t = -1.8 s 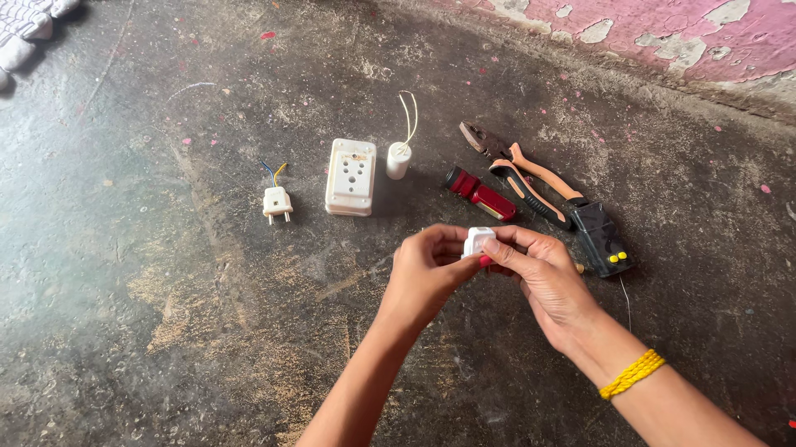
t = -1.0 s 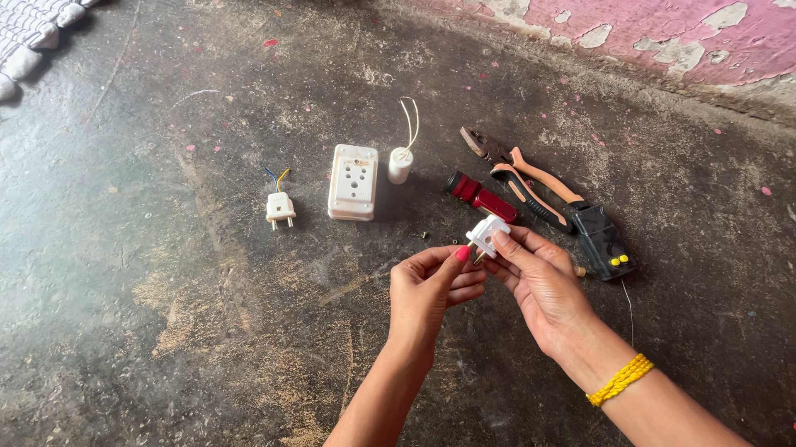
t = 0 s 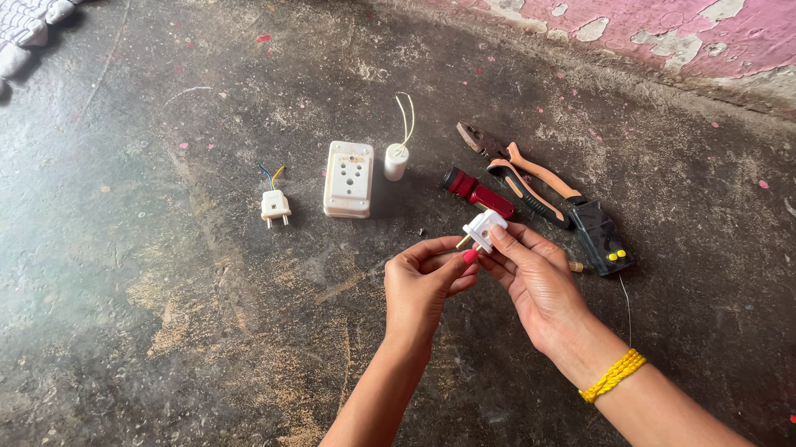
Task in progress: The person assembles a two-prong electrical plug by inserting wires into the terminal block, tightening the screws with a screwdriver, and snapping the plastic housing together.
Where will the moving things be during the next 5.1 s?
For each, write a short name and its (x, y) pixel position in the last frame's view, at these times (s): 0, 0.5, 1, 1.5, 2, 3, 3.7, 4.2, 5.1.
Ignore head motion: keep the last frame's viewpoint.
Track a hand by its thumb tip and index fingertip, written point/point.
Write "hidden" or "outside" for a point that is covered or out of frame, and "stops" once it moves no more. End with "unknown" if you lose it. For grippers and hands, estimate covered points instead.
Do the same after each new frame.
white two-prong plug with brass pins: (483, 231) (483, 233) (481, 232) (469, 243) (438, 248) (439, 256) (423, 245) (425, 247) (453, 263)
small metal screw: (422, 231) (422, 231) (422, 231) (422, 231) (422, 231) (422, 231) (440, 232) (453, 233) (481, 204)
left hand: (469, 254)/(463, 243) (467, 257)/(462, 245) (470, 255)/(459, 242) (468, 253)/(459, 246) (430, 255)/(427, 247) (427, 264)/(429, 254) (416, 252)/(412, 254) (419, 253)/(420, 256) (448, 287)/(445, 274)
right hand: (498, 232)/(490, 227) (498, 232)/(489, 229) (498, 231)/(486, 228) (481, 243)/(469, 242) (466, 255)/(452, 239) (450, 263)/(440, 253) (439, 244)/(437, 230) (461, 239)/(459, 232) (496, 209)/(486, 219)

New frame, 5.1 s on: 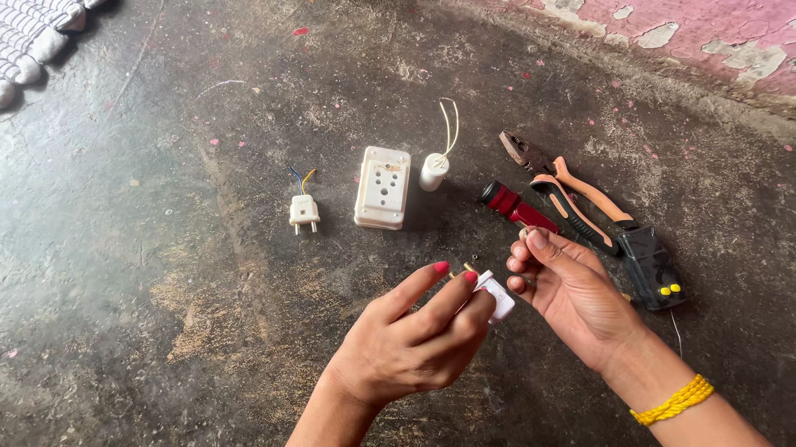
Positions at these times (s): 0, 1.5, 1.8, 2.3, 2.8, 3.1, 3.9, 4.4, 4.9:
white two-prong plug with brass pins: (493, 296) (453, 319) (456, 321) (482, 290) (525, 268) (565, 283) (534, 243) (535, 246) (531, 253)
small metal screw: (524, 230) (509, 251) (516, 269) (500, 272) hidden hidden hidden hidden hidden
left hand: (485, 319)/(484, 307) (461, 312)/(473, 317) (465, 312)/(468, 327) (467, 286)/(498, 283) (510, 277)/(513, 257) (527, 290)/(538, 266) (506, 265)/(517, 244) (498, 281)/(507, 261) (505, 289)/(507, 274)
right hand: (538, 233)/(526, 243) (526, 248)/(509, 258) (533, 270)/(520, 277) (519, 292)/(521, 273) (562, 250)/(531, 259) (585, 256)/(557, 252) (556, 245)/(539, 226) (544, 233)/(539, 222) (525, 223)/(514, 229)

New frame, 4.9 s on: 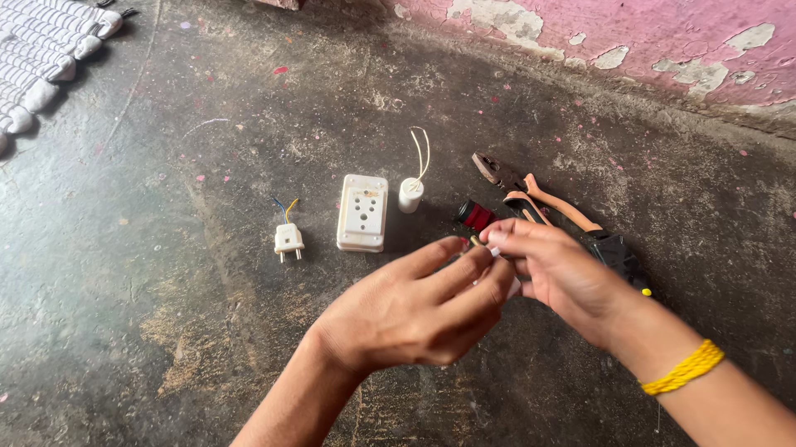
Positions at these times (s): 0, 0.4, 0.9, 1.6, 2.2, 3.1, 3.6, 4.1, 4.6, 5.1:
white two-prong plug with brass pins: (502, 269) (485, 270) (435, 229) (474, 263) (478, 273) (494, 270) (498, 270) (481, 265) stops
tiny metal nut: (458, 273) (458, 273) (458, 273) (503, 247) (481, 277) hidden hidden hidden hidden hidden
left hand: (480, 305)/(481, 291) (459, 295)/(463, 281) (431, 235)/(403, 196) (461, 270)/(424, 265) (466, 279)/(436, 277) (481, 277)/(445, 271) (482, 275)/(445, 264) (473, 268)/(432, 256) (469, 273)/(442, 257) (473, 274)/(448, 248)
right hand: (502, 240)/(493, 247) (489, 287)/(486, 267) (477, 280)/(473, 264) (513, 254)/(506, 253) (493, 275)/(491, 269) (503, 269)/(525, 262) (523, 258)/(496, 257) (503, 272)/(483, 256) (495, 272)/(478, 261) (492, 270)/(478, 255)

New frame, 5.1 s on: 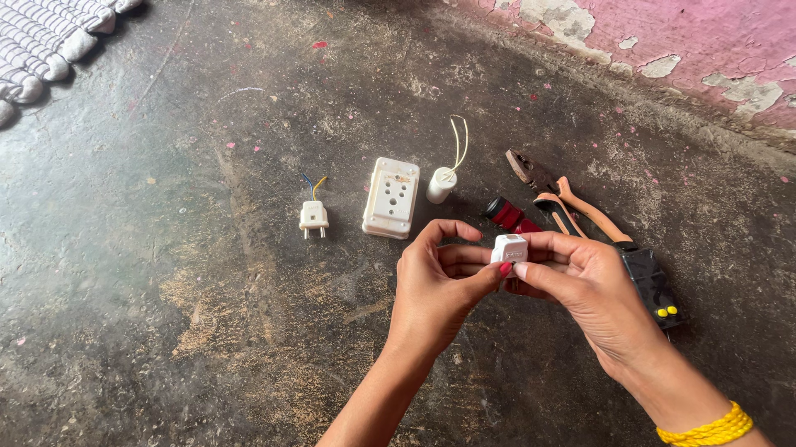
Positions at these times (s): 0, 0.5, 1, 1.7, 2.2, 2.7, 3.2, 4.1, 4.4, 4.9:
white two-prong plug with brass pins: (509, 255) (503, 255) (500, 249) (500, 245) (512, 249) (509, 268) (452, 262) (458, 282) (453, 279) (403, 263)
left hand: (501, 266)/(477, 238) (494, 268)/(479, 241) (500, 261)/(489, 228) (496, 258)/(483, 220) (503, 262)/(475, 248) (488, 254)/(497, 248) (435, 259)/(433, 237) (462, 290)/(455, 264) (445, 291)/(438, 269) (394, 268)/(396, 263)
right hand: (521, 264)/(506, 249) (515, 268)/(501, 248) (519, 266)/(499, 245) (511, 264)/(499, 241) (527, 266)/(520, 238) (539, 290)/(518, 267) (495, 284)/(485, 257) (475, 286)/(461, 290) (470, 282)/(458, 284) (480, 276)/(475, 266)

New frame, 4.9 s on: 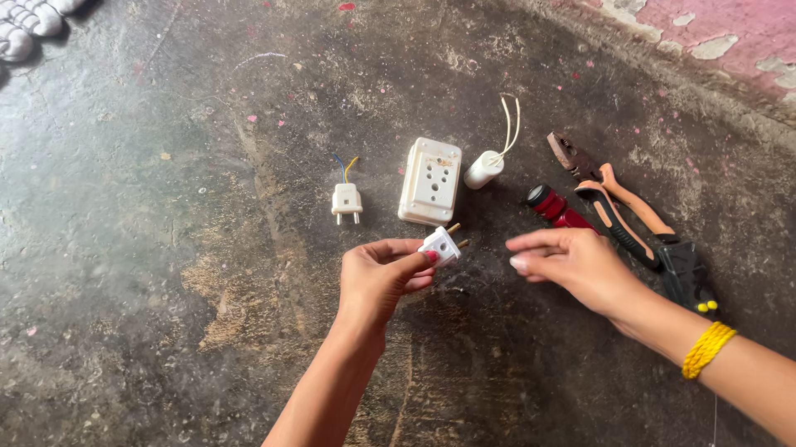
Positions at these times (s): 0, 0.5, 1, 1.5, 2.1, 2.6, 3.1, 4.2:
white two-prong plug with brass pins: (439, 247) (440, 250) (448, 251) (448, 253) (454, 272) (462, 275) (466, 274) (454, 261)
small metal screw: (458, 291) (462, 287) (453, 263) (461, 260) (477, 261) (471, 280) (472, 279) hidden
left hand: (431, 253)/(430, 247) (434, 257)/(432, 251) (444, 261)/(438, 252) (445, 261)/(439, 250) (439, 312)/(430, 309) (452, 326)/(438, 322) (455, 329)/(440, 323) (445, 286)/(441, 281)
right hand: (517, 260)/(508, 248) (472, 290)/(477, 282) (465, 269)/(467, 261) (474, 267)/(473, 261) (492, 266)/(491, 257) (488, 282)/(494, 271) (486, 279)/(492, 268) (522, 232)/(511, 221)

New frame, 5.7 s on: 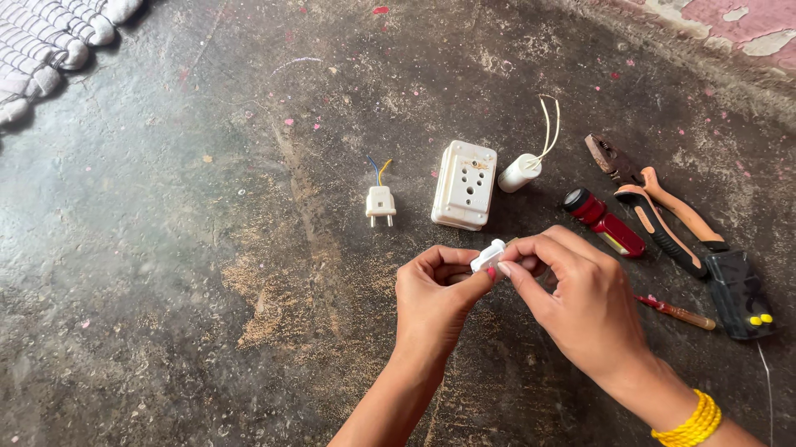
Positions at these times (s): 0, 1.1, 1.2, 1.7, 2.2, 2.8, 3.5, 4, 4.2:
white two-prong plug with brass pins: (490, 258) (506, 271) (507, 272) (504, 273) (518, 289) (505, 282) (551, 258) (564, 239) (581, 241)
red and amber screwdriver: (670, 310) hidden hidden (658, 292) (555, 267) (550, 266) (576, 230) (577, 199) (599, 205)
left hand: (493, 271)/(482, 260) (502, 280)/(494, 269) (501, 280)/(493, 269) (498, 281)/(491, 270) (509, 295)/(502, 283) (516, 292)/(497, 273) (536, 279)/(542, 265) (577, 272)/(603, 263) (598, 288)/(639, 280)
right hand: (508, 267)/(512, 253) (557, 251)/(555, 244) (578, 254)/(575, 244) (665, 303)/(667, 290) (537, 266)/(516, 275) (518, 274)/(510, 282) (552, 232)/(540, 237) (573, 207)/(523, 222) (586, 214)/(529, 229)

